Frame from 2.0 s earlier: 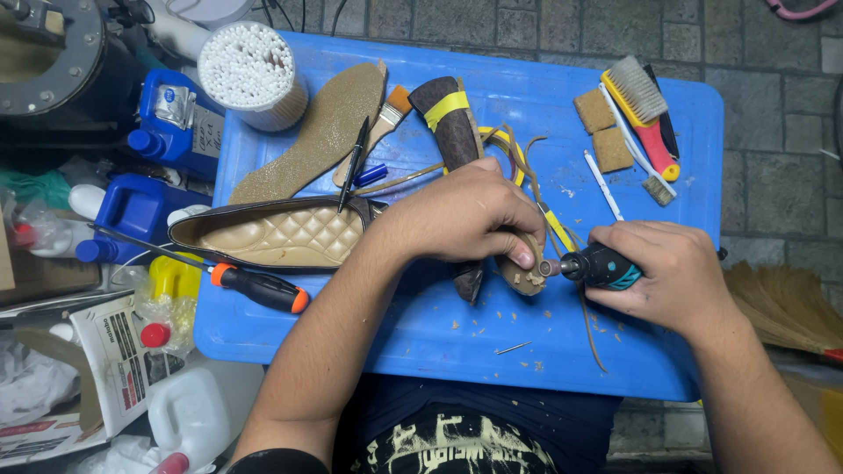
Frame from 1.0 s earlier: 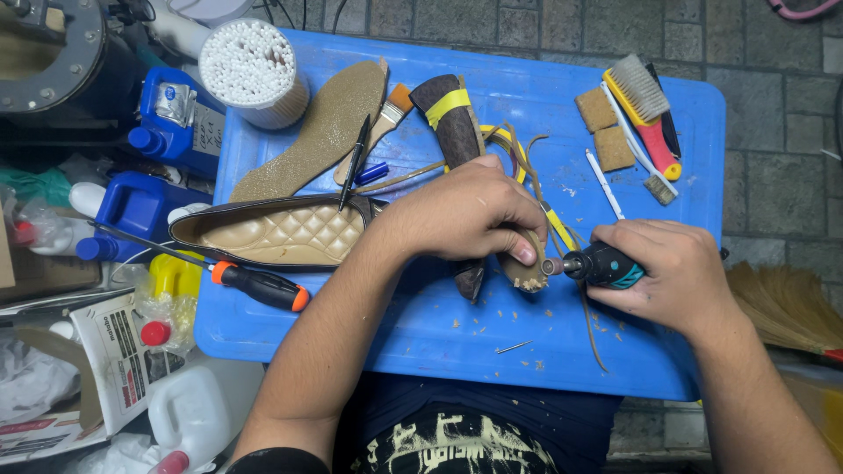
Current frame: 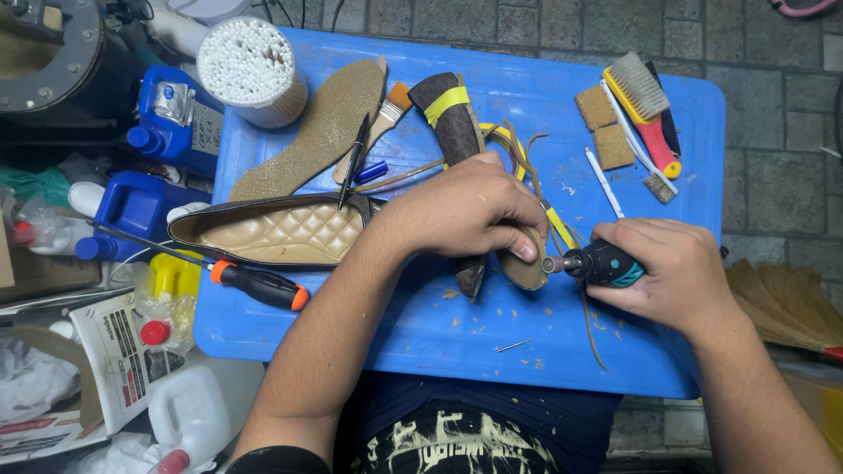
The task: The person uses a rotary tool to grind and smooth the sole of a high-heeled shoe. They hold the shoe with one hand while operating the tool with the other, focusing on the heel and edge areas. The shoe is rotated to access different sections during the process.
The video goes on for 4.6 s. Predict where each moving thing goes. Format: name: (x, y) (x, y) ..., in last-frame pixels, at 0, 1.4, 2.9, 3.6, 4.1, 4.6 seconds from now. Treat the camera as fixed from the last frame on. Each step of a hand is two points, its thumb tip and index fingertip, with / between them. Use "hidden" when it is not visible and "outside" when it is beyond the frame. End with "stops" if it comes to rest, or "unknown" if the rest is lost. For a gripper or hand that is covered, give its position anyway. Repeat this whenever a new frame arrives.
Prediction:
brown shoe with tan sole attached by yellow tape: (472, 184) (470, 184) (495, 173) (511, 183) stops
teal and black Makita rotary tool: (630, 263) (628, 267) (684, 257) (679, 249) stops
left hand: (535, 262)/(539, 243) (534, 258)/(535, 244) (579, 247)/(580, 235) (608, 229)/(606, 220) stops
right hand: (591, 286)/(599, 238) (588, 290)/(600, 241) (635, 276)/(654, 226) (628, 266)/(649, 217) stops

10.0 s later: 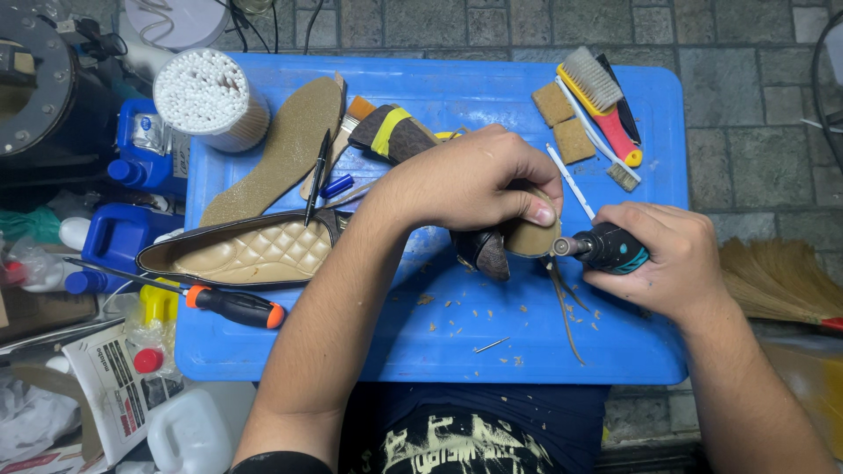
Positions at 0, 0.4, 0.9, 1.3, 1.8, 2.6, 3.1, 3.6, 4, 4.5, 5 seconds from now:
brown shoe with tan sole attached by yellow tape: (456, 186) (456, 186) (456, 185) (454, 186) (446, 190) (432, 203) (439, 214) stops
teal and black Makita rotary tool: (634, 249) (632, 251) (627, 255) (642, 250) (647, 256) (632, 253) (619, 253) (593, 254) (588, 257) (591, 271) (638, 218)
left hand: (552, 222)/(556, 207) (552, 222)/(556, 207) (552, 218)/(555, 201) (548, 224)/(551, 209) (520, 244)/(544, 220) (469, 259)/(476, 231) (481, 285)/(467, 227) (469, 292)/(474, 241) (469, 288)/(468, 241) (469, 283)/(472, 238) (454, 259)/(476, 242)
right hand: (589, 267)/(602, 221) (588, 269)/(600, 221) (581, 272)/(593, 229) (592, 263)/(608, 220) (599, 271)/(611, 226) (594, 272)/(597, 230) (584, 277)/(585, 234) (567, 282)/(556, 233) (565, 284)/(551, 234) (569, 304)/(559, 249) (598, 250)/(618, 195)

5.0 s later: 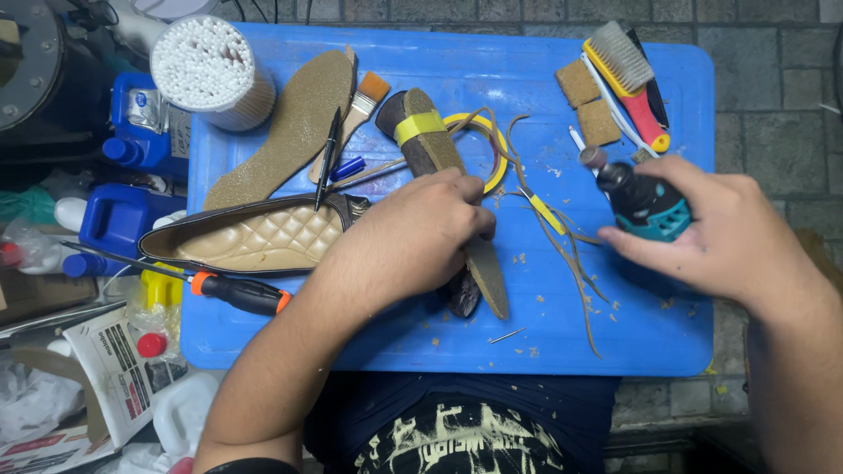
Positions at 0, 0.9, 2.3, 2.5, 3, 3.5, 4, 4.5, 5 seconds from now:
brown shoe with tan sole attached by yellow tape: (445, 200) (430, 192) (404, 149) (388, 148) (370, 147) (326, 141) (352, 142) (402, 158) (368, 139)
teal and black Makita rotary tool: (655, 211) (596, 150) (567, 156) (571, 153) (563, 163) stops
left hand: (461, 251)/(484, 233) (579, 246)/(552, 218) (398, 106)/(359, 77) (400, 109)/(368, 92) (395, 118)/(361, 107) (342, 102)/(308, 87) (363, 95)/(356, 102) (443, 140)/(429, 133) (353, 103)/(363, 95)
right hand: (610, 243)/(633, 186) (555, 115)/(560, 115) (531, 151)/(577, 115) (532, 158)/(574, 106) (446, 248)/(439, 213) (460, 258)/(481, 239) (480, 199)/(489, 164) (503, 184)/(512, 165) (471, 247)/(480, 148)

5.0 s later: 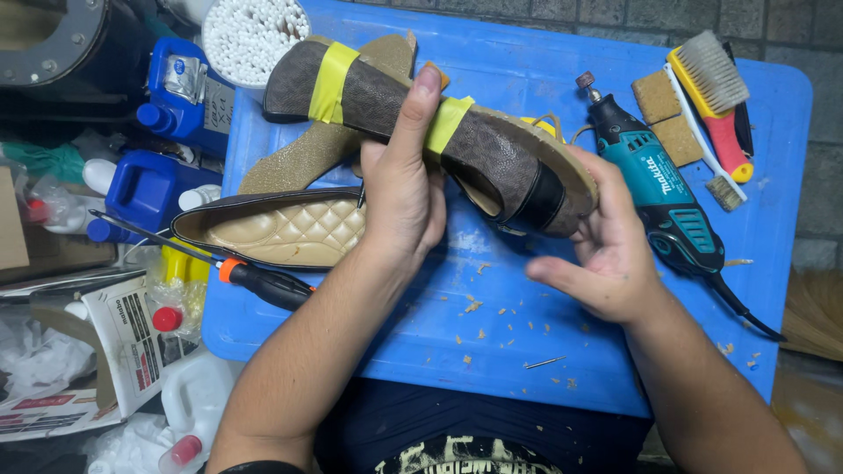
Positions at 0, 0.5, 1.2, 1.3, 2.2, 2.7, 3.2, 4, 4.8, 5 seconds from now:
brown shoe with tan sole attached by yellow tape: (432, 129) (471, 128) (464, 126) (470, 132) (461, 123) (455, 120) (447, 122) (538, 98) (486, 102) (453, 91)
left hand: (425, 88)/(432, 78) (483, 133)/(503, 96) (530, 186)/(487, 94) (534, 194)/(497, 98) (500, 170)/(478, 88) (511, 179)/(476, 86) (519, 191)/(480, 91) (561, 224)/(491, 62) (532, 175)/(454, 87) (516, 163)/(422, 87)
right hand: (533, 265)/(559, 155) (555, 264)/(605, 143) (542, 226)/(559, 169) (545, 225)/(565, 172) (525, 246)/(557, 153) (523, 246)/(540, 166) (533, 242)/(536, 171) (598, 171)/(548, 150) (565, 220)/(553, 182) (497, 267)/(557, 174)

